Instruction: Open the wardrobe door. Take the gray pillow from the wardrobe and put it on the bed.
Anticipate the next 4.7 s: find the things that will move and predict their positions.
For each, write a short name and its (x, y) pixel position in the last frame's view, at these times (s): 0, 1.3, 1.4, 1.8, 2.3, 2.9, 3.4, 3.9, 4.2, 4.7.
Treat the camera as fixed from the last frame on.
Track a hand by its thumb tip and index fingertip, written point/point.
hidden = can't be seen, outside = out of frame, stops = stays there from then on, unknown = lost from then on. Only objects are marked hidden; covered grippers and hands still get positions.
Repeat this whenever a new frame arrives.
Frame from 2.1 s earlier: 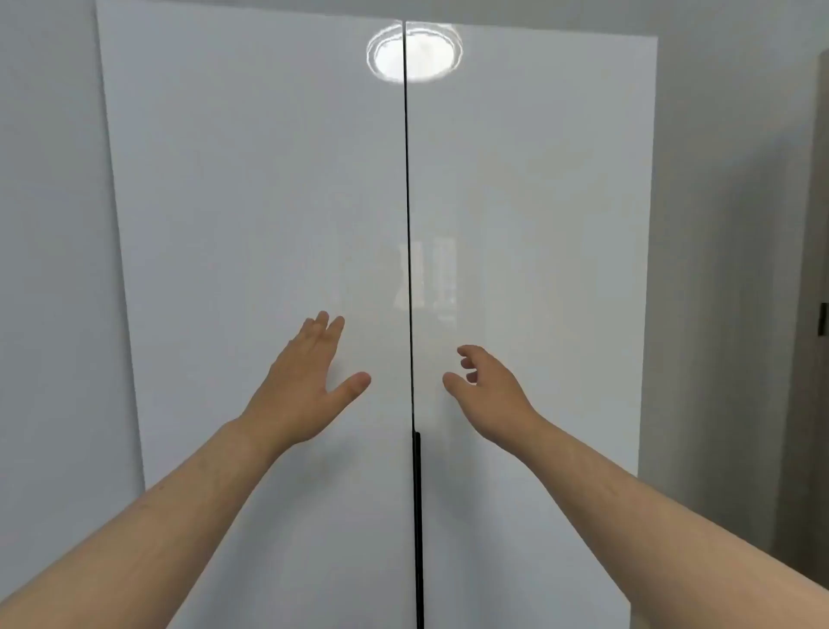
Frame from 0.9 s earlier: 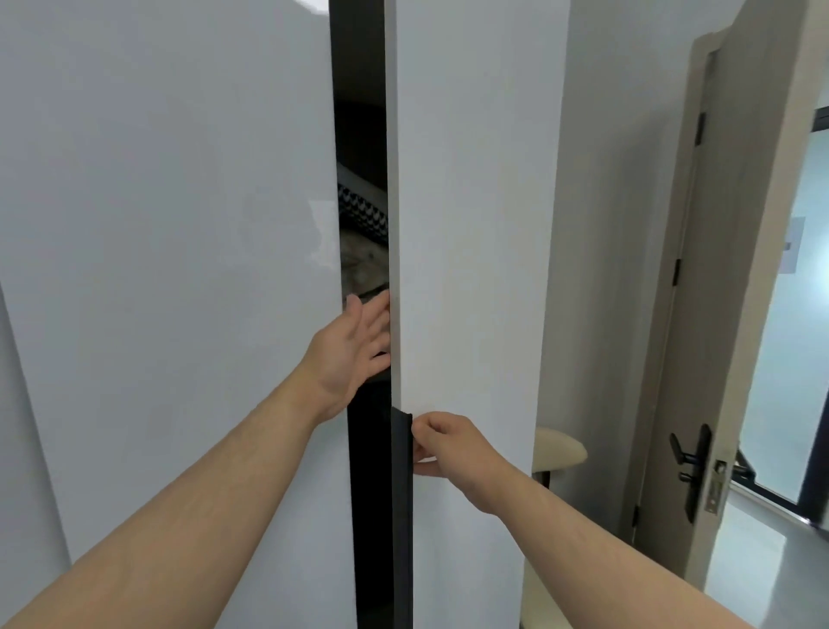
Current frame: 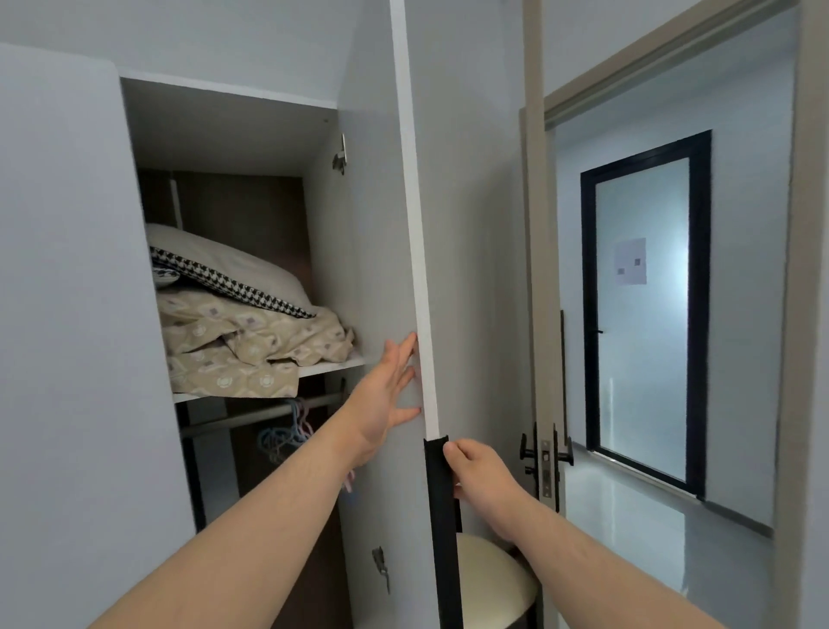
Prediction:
white wardrobe door with black handle: (392, 305) (448, 280) stops
plain white wardrobe door: (78, 337) (78, 337) (78, 337) outside outside outside outside outside outside outside
left hand: (395, 339)/(420, 332) (126, 356)/(82, 302) (136, 368)/(115, 312) (182, 360)/(177, 346) (137, 391)/(135, 379) outside outside outside outside outside
right hand: (445, 445)/(441, 471) (203, 357)/(212, 315) (198, 361)/(205, 321) (213, 391)/(215, 371) (208, 379)/(213, 365) outside outside outside outside outside

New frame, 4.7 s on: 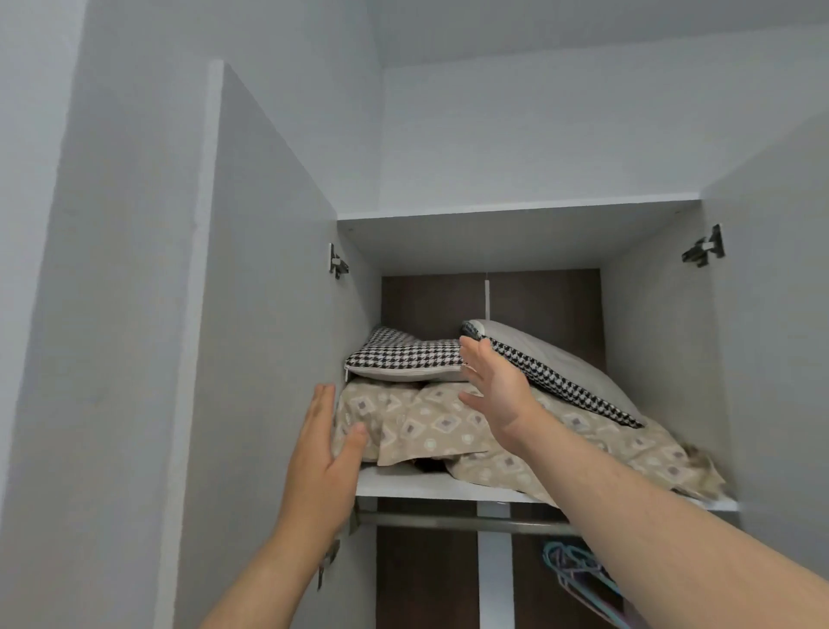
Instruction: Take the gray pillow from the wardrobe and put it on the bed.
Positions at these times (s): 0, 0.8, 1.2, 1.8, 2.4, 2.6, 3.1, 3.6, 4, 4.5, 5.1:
gray pillow with houndstooth edge: (554, 368) (554, 368) (557, 368) (551, 377) (542, 372) (547, 384) (566, 448) outside hidden hidden hidden
left hand: (361, 418)/(333, 374) (529, 325)/(506, 300) (532, 321)/(504, 317) (515, 339)/(494, 337) (492, 336)/(465, 340) (484, 349)/(457, 353) (481, 406)/(455, 406) (650, 582)/(593, 547) unknown
right hand: (480, 340)/(460, 338) (618, 365)/(627, 350) (614, 359)/(624, 373) (608, 377)/(619, 389) (625, 366)/(638, 384) (635, 373)/(652, 393) (702, 442)/(747, 478) unknown

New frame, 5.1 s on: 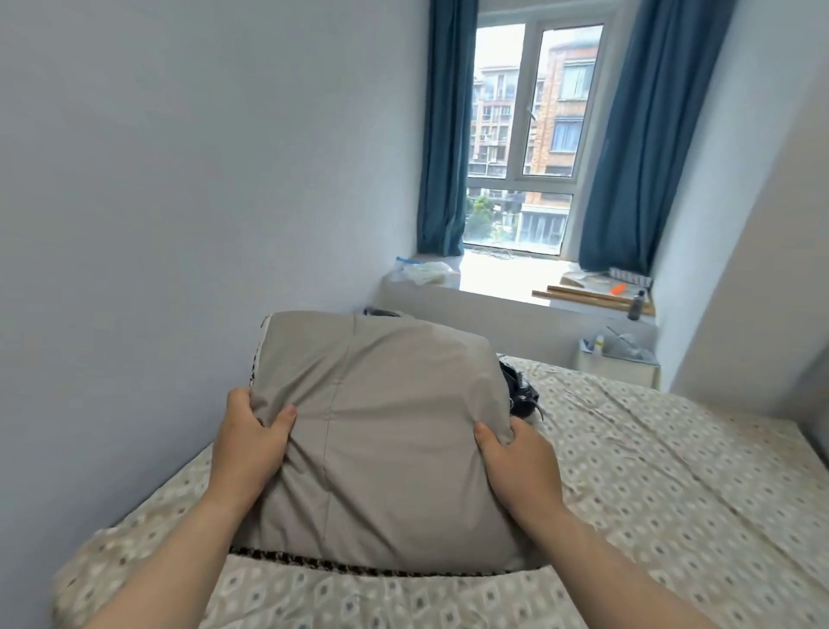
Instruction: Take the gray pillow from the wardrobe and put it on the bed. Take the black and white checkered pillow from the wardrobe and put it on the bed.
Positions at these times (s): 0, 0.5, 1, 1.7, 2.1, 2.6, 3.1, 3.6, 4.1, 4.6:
gray pillow with houndstooth edge: (382, 444) (462, 512) (454, 584) (424, 577) stops
left hand: (289, 404)/(261, 396) (404, 473)/(397, 471) (407, 555)/(388, 537) (401, 521)/(397, 515) (202, 388)/(203, 378) unknown
right hand: (479, 421)/(487, 440) (527, 527)/(528, 553) (501, 613)/outside (471, 554)/(472, 541) (299, 394)/(302, 369) unknown

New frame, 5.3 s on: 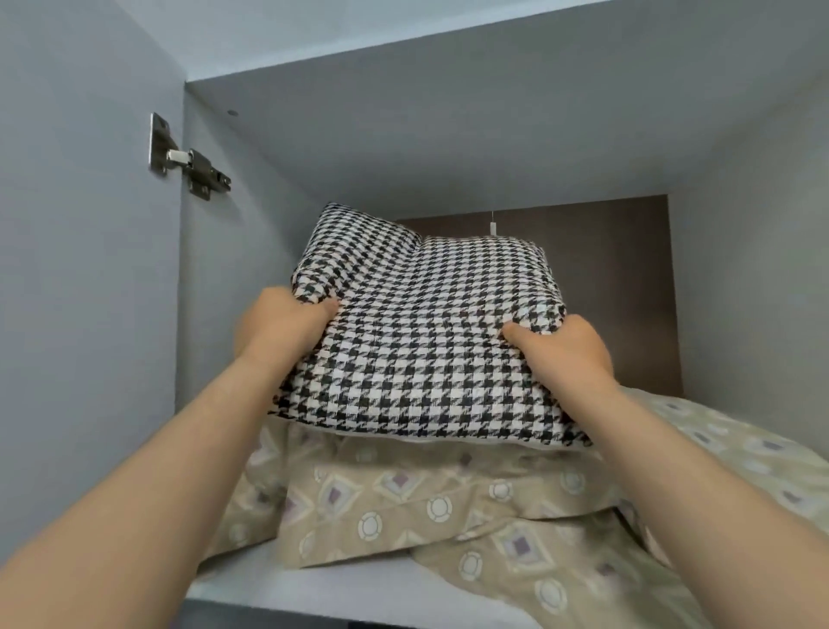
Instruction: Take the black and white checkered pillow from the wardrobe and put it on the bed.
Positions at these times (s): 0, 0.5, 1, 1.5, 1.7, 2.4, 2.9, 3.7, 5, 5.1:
black and white checkered pillow: (425, 335) (505, 423) outside hidden hidden hidden hidden hidden hidden hidden
left hand: (335, 299)/(306, 316) (356, 390)/(334, 415) outside unknown
right hand: (507, 320)/(536, 330) (680, 428)/(719, 440) unknown

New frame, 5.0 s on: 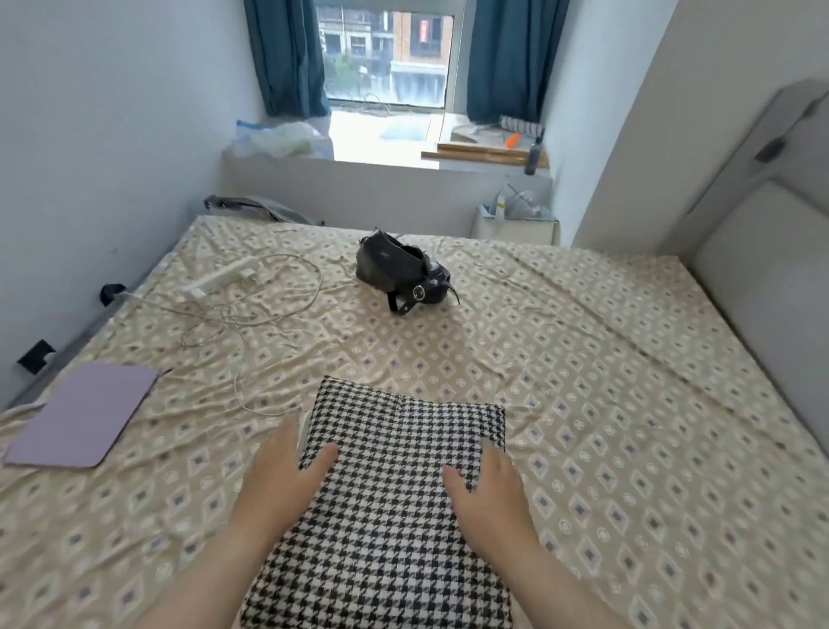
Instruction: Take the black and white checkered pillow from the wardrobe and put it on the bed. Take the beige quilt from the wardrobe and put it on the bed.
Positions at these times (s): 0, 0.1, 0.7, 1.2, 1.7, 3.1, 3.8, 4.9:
left hand: (336, 446)/(296, 411) (320, 407)/(292, 372) outside unknown
right hand: (447, 466)/(487, 436) (437, 425)/(476, 391) (198, 200)/(280, 95) unknown

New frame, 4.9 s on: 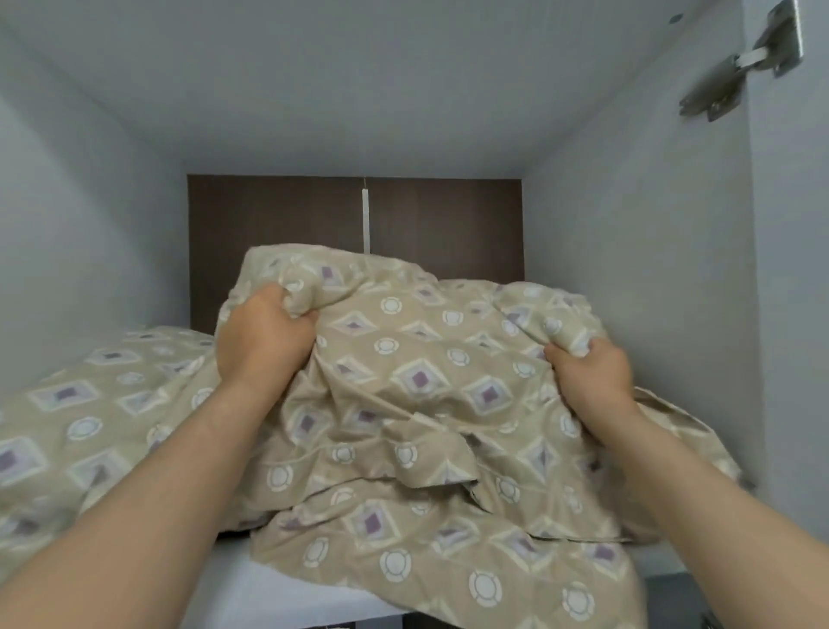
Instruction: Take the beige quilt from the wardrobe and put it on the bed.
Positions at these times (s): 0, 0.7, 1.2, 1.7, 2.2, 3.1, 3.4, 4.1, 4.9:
left hand: (310, 306)/(292, 315) (174, 298)/(106, 335) unknown
right hand: (545, 345)/(560, 359) (720, 314)/(743, 340) unknown

